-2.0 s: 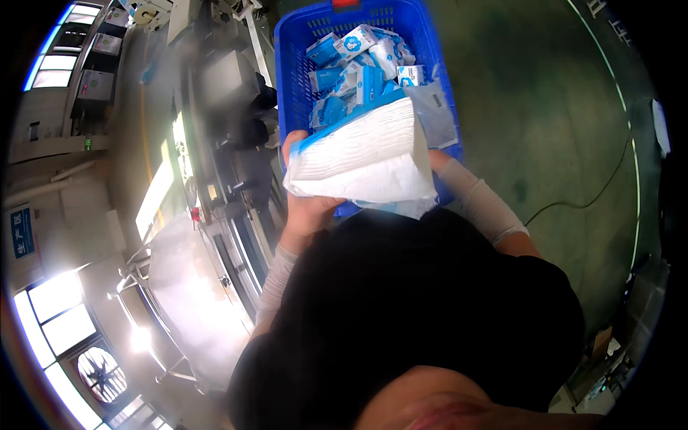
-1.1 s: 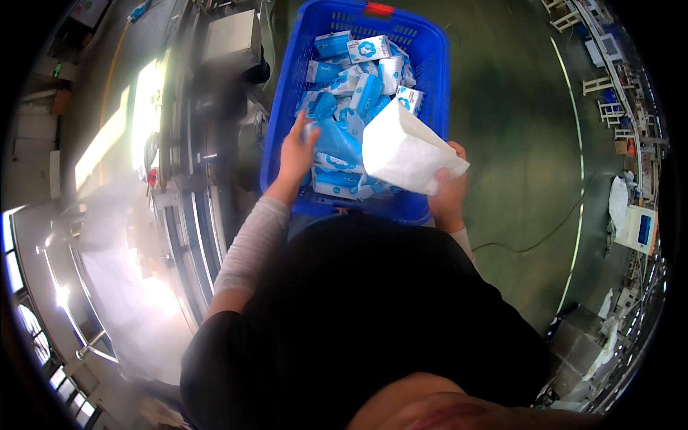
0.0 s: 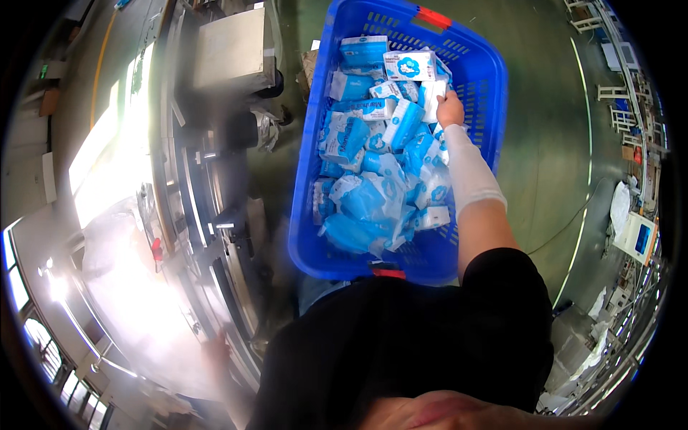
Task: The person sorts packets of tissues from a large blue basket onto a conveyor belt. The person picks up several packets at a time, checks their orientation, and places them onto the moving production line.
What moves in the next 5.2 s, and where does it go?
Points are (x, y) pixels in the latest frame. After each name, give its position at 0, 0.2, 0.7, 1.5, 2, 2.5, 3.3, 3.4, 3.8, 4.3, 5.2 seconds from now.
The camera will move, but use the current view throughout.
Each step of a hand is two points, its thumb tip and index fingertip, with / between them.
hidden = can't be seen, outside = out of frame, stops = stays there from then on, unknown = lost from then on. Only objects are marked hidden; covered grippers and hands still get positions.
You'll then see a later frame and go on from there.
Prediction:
blue and white tissue pack: (432, 101) (439, 121) (406, 246) (425, 264) (440, 250) (458, 257) (128, 346) (161, 343) hidden hidden hidden
blue and white tissue pack: (410, 66) (418, 78) (430, 184) hidden hidden hidden hidden hidden hidden hidden hidden
blue and white tissue pack: hidden hidden hidden hidden hidden hidden hidden hidden hidden (398, 243) (381, 271)
left hand: (219, 333)/(211, 333) (211, 294)/(208, 282) (417, 249)/(401, 200) (428, 250)/(424, 219) (437, 230)/(438, 231) (392, 249)/(400, 203) (154, 346)/(138, 360) (166, 339)/(151, 346) (218, 308)/(188, 304) (356, 214)/(363, 187) (387, 279)/(359, 216)
right hand: (439, 97)/(446, 98) (449, 116)/(452, 119) (439, 234)/(439, 236) (441, 281)/(440, 235) (473, 242)/(459, 218) (492, 247)/(477, 223) (412, 228)/(420, 181) (423, 184)/(426, 155) (401, 131)/(413, 103) (424, 240)/(427, 239) (412, 250)/(415, 237)

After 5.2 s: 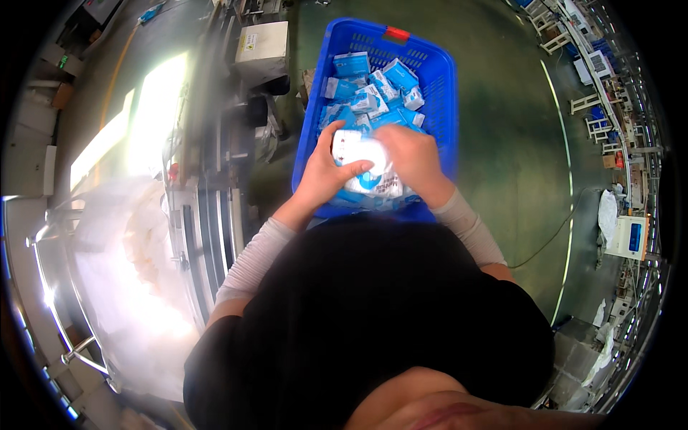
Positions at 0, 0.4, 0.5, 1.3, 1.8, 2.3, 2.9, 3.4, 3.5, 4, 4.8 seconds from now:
blue and white tissue pack: (365, 163) (379, 168) (375, 175) (315, 165) (186, 249) hidden hidden hidden hidden hidden hidden
blue and white tissue pack: hidden hidden hidden hidden (415, 135) (409, 133) (281, 125) (356, 169) (355, 169) (364, 154) (375, 118)
left hand: (371, 170)/(347, 123) (356, 180)/(363, 151) (360, 181)/(358, 151) (289, 167)/(289, 155) (187, 269)/(185, 260) (190, 274)/(189, 278) (264, 111)/(286, 109) (332, 141)/(341, 149) (330, 138)/(337, 146) (371, 166)/(354, 117) (351, 144)/(345, 105)
right hand: (385, 134)/(387, 128) (403, 111)/(392, 122) (416, 111)/(404, 121) (356, 145)/(343, 128) (412, 136)/(414, 128) (413, 135)/(421, 130) (465, 129)/(459, 120) (365, 158)/(358, 137) (364, 158)/(360, 142) (388, 115)/(383, 116) (410, 118)/(403, 117)

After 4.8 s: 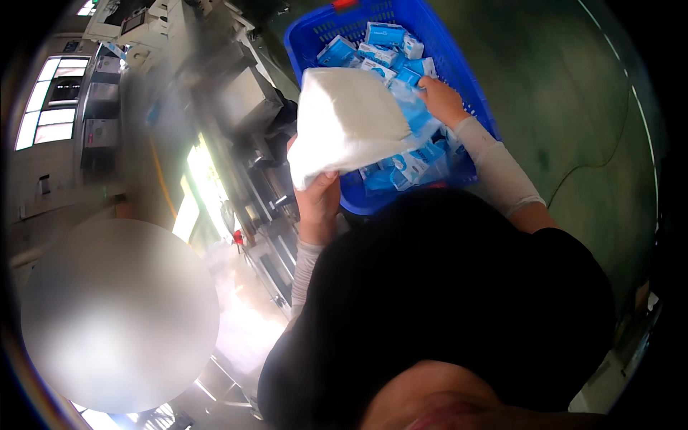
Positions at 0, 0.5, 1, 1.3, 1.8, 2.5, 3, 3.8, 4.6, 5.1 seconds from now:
blue and white tissue pack: (346, 124) (348, 155) (331, 196) (327, 196) (330, 194) (318, 191) (303, 187) (292, 286) (221, 224) hidden
left hand: (334, 165)/(316, 128) (336, 169)/(326, 158) (268, 231)/(307, 179) (311, 218)/(305, 182) (314, 215)/(309, 179) (284, 218)/(313, 181) (287, 224)/(288, 192) (298, 299)/(300, 291) (280, 280)/(259, 284) (323, 228)/(289, 223)
right hand: (399, 84)/(396, 84) (381, 118)/(361, 117) (340, 183)/(314, 145) (324, 180)/(303, 144) (329, 172)/(321, 166) (352, 214)/(348, 212) (361, 133)/(358, 132) (384, 195)/(384, 197) (315, 220)/(314, 215) (419, 175)/(401, 149)

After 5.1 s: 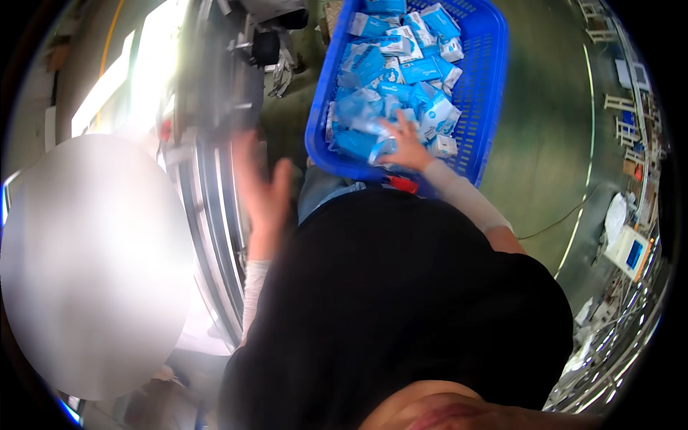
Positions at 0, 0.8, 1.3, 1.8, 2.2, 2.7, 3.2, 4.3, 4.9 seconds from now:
blue and white tissue pack: hidden (406, 105) (398, 114) (385, 97) (416, 136) (434, 198) (425, 112) (431, 115) (359, 137)
left hand: (278, 164)/(246, 140) (393, 135)/(384, 84) (372, 107)/(371, 93) (326, 62)/(335, 69) (405, 100)/(392, 80) (407, 196)/(428, 165) (405, 100)/(395, 58) (414, 109)/(406, 83) (336, 167)/(299, 112)
right hand: (385, 156)/(385, 123) (432, 90)/(422, 79) (435, 108)/(436, 79) (567, 130)/(551, 119) (432, 130)/(434, 104) (507, 85)/(497, 83) (451, 139)/(453, 93) (489, 112)/(484, 87) (408, 172)/(386, 87)

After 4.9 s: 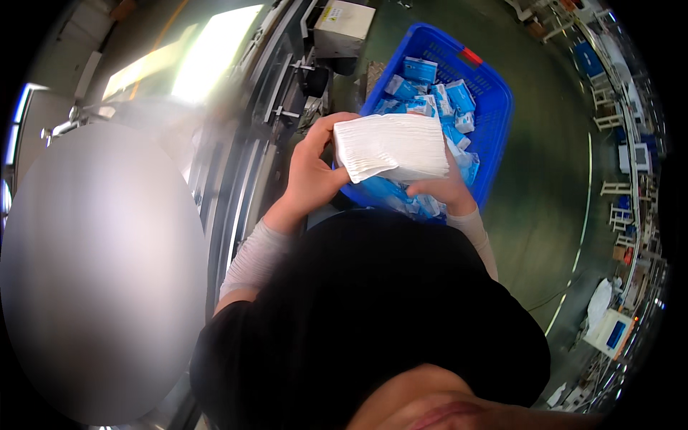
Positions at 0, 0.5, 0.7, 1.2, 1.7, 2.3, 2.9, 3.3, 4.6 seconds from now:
blue and white tissue pack: (391, 147) (310, 149) (208, 191) hidden hidden hidden hidden hidden hidden
blue and white tissue pack: hidden hidden hidden (388, 180) (375, 192) (392, 131) (410, 178) hidden (405, 173)
left hand: (369, 165)/(355, 115) (276, 163)/(271, 145) (199, 208)/(203, 202) (189, 245)/(184, 243) (287, 211)/(278, 189) (376, 93)/(388, 102) (389, 140)/(393, 135) (367, 162)/(369, 156) (399, 162)/(412, 140)
right hand: (422, 181)/(416, 121) (369, 144)/(362, 118) (412, 132)/(403, 129) (407, 148)/(415, 132) (386, 205)/(389, 189) (529, 182)/(515, 166) (422, 159)/(426, 148) (424, 184)/(432, 166) (440, 131)/(428, 138)

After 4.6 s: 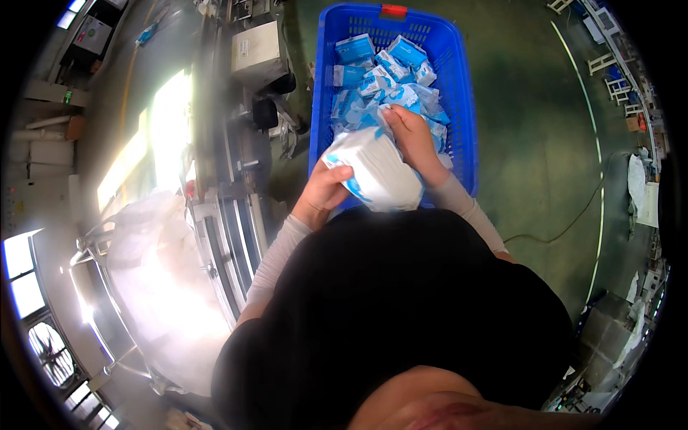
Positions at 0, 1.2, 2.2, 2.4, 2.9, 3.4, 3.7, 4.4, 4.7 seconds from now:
blue and white tissue pack: (374, 169) (362, 135) (235, 295) (236, 288) (236, 288) hidden hidden hidden hidden
blue and white tissue pack: hidden hidden hidden hidden (369, 147) (369, 133) (391, 145) (392, 172) (368, 141)
left hand: (355, 169)/(362, 136) (306, 137)/(326, 120) (228, 303)/(233, 298) (237, 311)/(244, 317) (267, 234)/(257, 223) (333, 120)/(337, 115) (351, 113)/(361, 114) (390, 204)/(360, 133) (347, 142)/(334, 115)
right hand: (386, 111)/(381, 122) (387, 142)/(381, 111) (365, 179)/(363, 166) (361, 177)/(358, 162) (369, 172)/(358, 154) (437, 124)/(434, 119) (512, 119)/(498, 120) (455, 77)/(446, 82) (419, 127)/(407, 97)

